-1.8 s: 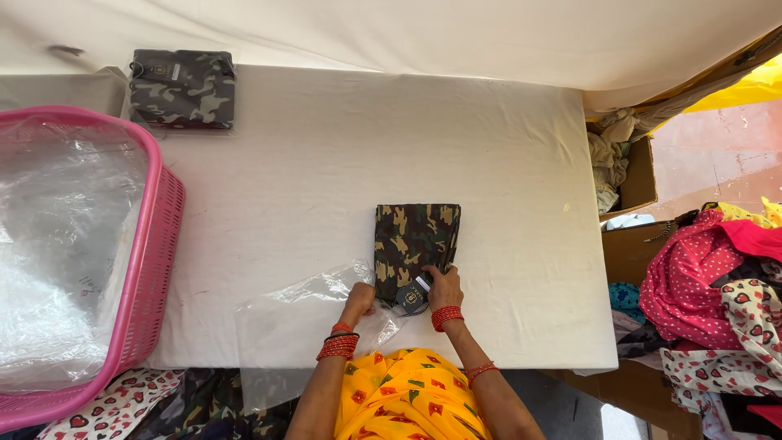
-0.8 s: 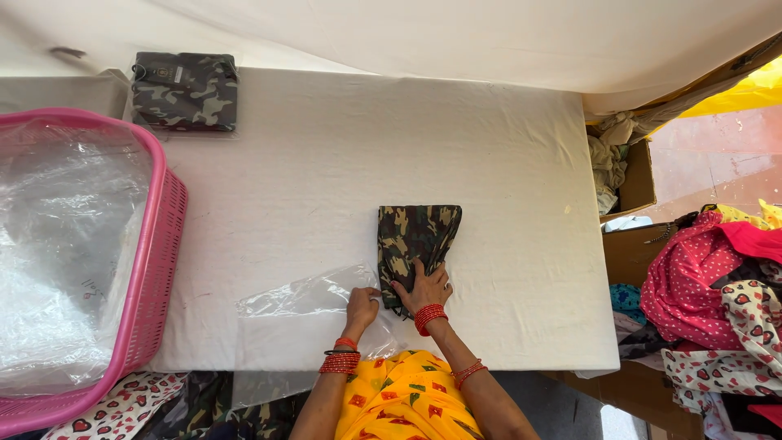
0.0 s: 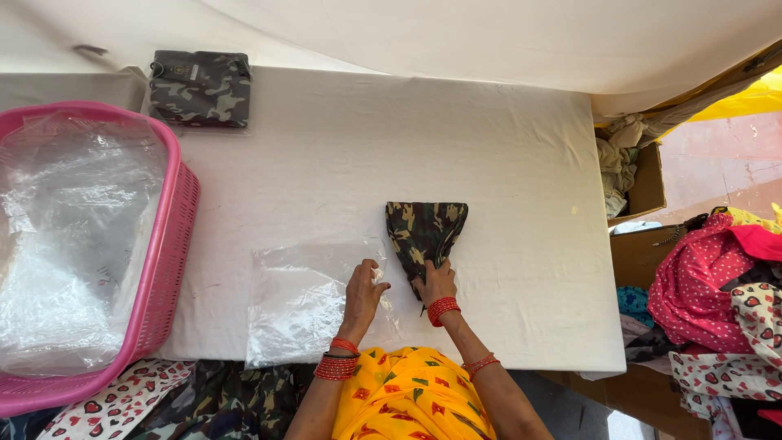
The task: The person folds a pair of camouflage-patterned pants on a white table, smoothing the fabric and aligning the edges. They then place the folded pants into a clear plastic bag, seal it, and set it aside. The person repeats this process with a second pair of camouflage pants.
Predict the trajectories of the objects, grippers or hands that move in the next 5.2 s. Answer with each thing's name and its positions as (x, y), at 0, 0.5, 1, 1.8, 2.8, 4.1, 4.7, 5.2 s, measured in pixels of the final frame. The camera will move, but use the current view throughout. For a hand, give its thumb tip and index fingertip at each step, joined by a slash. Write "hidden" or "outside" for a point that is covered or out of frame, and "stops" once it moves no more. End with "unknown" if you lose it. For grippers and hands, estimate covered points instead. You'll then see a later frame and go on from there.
folded camouflage pants: (425, 241) (453, 247) (395, 280) (408, 312) (411, 293) (340, 272) (326, 277) (330, 267)
clear plastic bag: (315, 303) (342, 247) (331, 246) (337, 239) (340, 237) (336, 275) (329, 281) (338, 273)
left hand: (389, 286)/(378, 268) (378, 297)/(382, 274) (368, 295)/(366, 283) (372, 284)/(370, 271) (367, 290)/(374, 274) (386, 319)/(392, 287) (383, 323)/(389, 287) (377, 337)/(385, 300)
right hand: (416, 281)/(428, 260) (453, 286)/(465, 268) (427, 325)/(426, 300) (454, 350)/(447, 331) (435, 332)/(436, 308) (377, 286)/(375, 264) (368, 270)/(346, 246) (338, 297)/(323, 280)

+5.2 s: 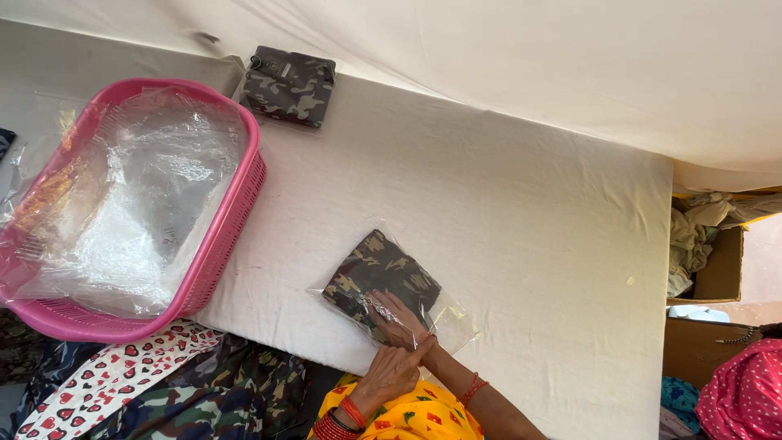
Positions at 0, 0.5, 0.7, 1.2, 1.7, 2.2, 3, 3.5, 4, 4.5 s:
left hand: (413, 371)/(430, 336) (392, 339)/(392, 316) (368, 307)/(357, 280) (371, 311)/(361, 284) (419, 368)/(441, 335) (413, 367)/(431, 344) (417, 380)/(429, 353) (395, 350)/(401, 329) (405, 347)/(397, 314) (412, 360)/(417, 333)
right hand: (383, 318)/(373, 298) (349, 320)/(347, 292) (382, 296)/(381, 270) (420, 316)/(416, 292) (440, 341)/(453, 335) (420, 323)/(418, 316) (450, 322)/(434, 318) (413, 321)/(416, 310) (401, 336)/(402, 328) (425, 316)/(429, 292)

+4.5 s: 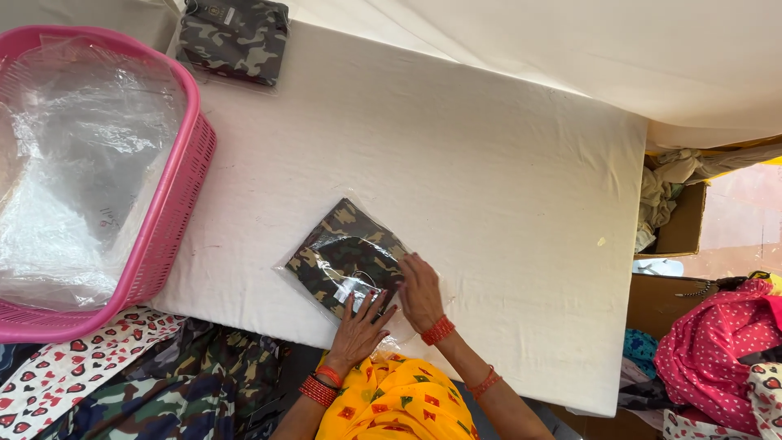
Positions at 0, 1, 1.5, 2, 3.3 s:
folded camouflage pants: (348, 259) (345, 259) (387, 270) (386, 264) (362, 274)
clear plastic bag: (359, 266) (356, 270) (388, 282) (386, 269) (363, 279)
left hand: (389, 330)/(392, 303) (356, 338)/(345, 324) (342, 322)/(340, 305) (326, 303)/(317, 293) (358, 290)/(330, 268)
right hand: (400, 286)/(403, 261) (419, 269)/(420, 255) (442, 330)/(452, 296) (446, 316)/(442, 312) (400, 279)/(399, 248)

